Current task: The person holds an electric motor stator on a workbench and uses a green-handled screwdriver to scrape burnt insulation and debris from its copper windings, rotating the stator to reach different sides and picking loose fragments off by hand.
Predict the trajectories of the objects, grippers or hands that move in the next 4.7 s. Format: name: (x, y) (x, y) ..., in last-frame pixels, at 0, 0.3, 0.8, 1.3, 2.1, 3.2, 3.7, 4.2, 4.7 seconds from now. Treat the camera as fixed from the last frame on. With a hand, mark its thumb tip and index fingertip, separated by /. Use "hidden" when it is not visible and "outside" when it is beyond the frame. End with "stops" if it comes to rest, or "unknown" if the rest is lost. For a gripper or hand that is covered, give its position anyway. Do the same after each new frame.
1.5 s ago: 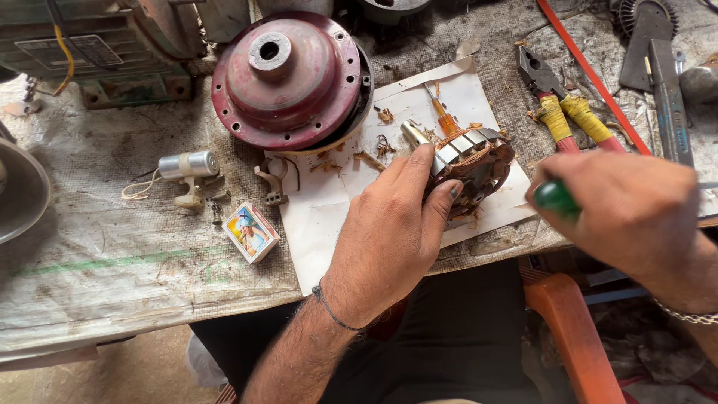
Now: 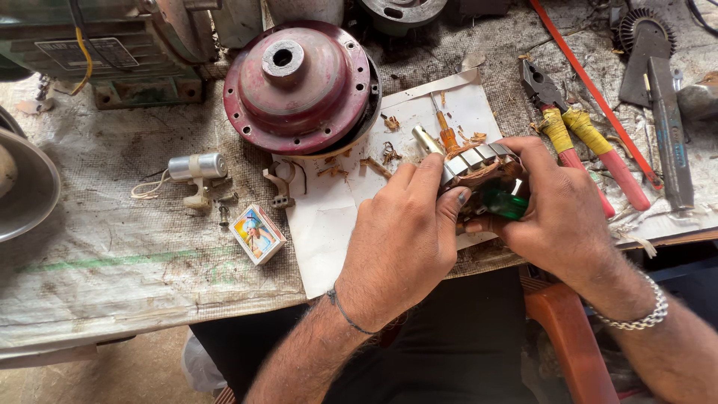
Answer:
motor stator with copper windings: (479, 180) (474, 177) (479, 178) (476, 186) (440, 188) (439, 191) (439, 190) stops
green-handled screwdriver: (505, 203) (503, 202) (501, 203) (521, 211) (585, 190) (509, 225) (490, 218) (492, 210) (554, 238)
left hand: (456, 196)/(440, 164) (451, 191)/(435, 156) (456, 192)/(441, 163) (441, 214)/(434, 170) (405, 221)/(391, 150) (403, 217)/(413, 142) (402, 215)/(414, 144) (399, 217)/(410, 152) (397, 216)/(405, 147)
right hand: (472, 219)/(502, 145) (467, 228)/(491, 140) (463, 225)/(503, 148) (491, 218)/(508, 145) (532, 175)/(572, 162) (469, 233)/(484, 170) (464, 228)/(467, 164) (462, 219)/(477, 173) (471, 241)/(480, 214)

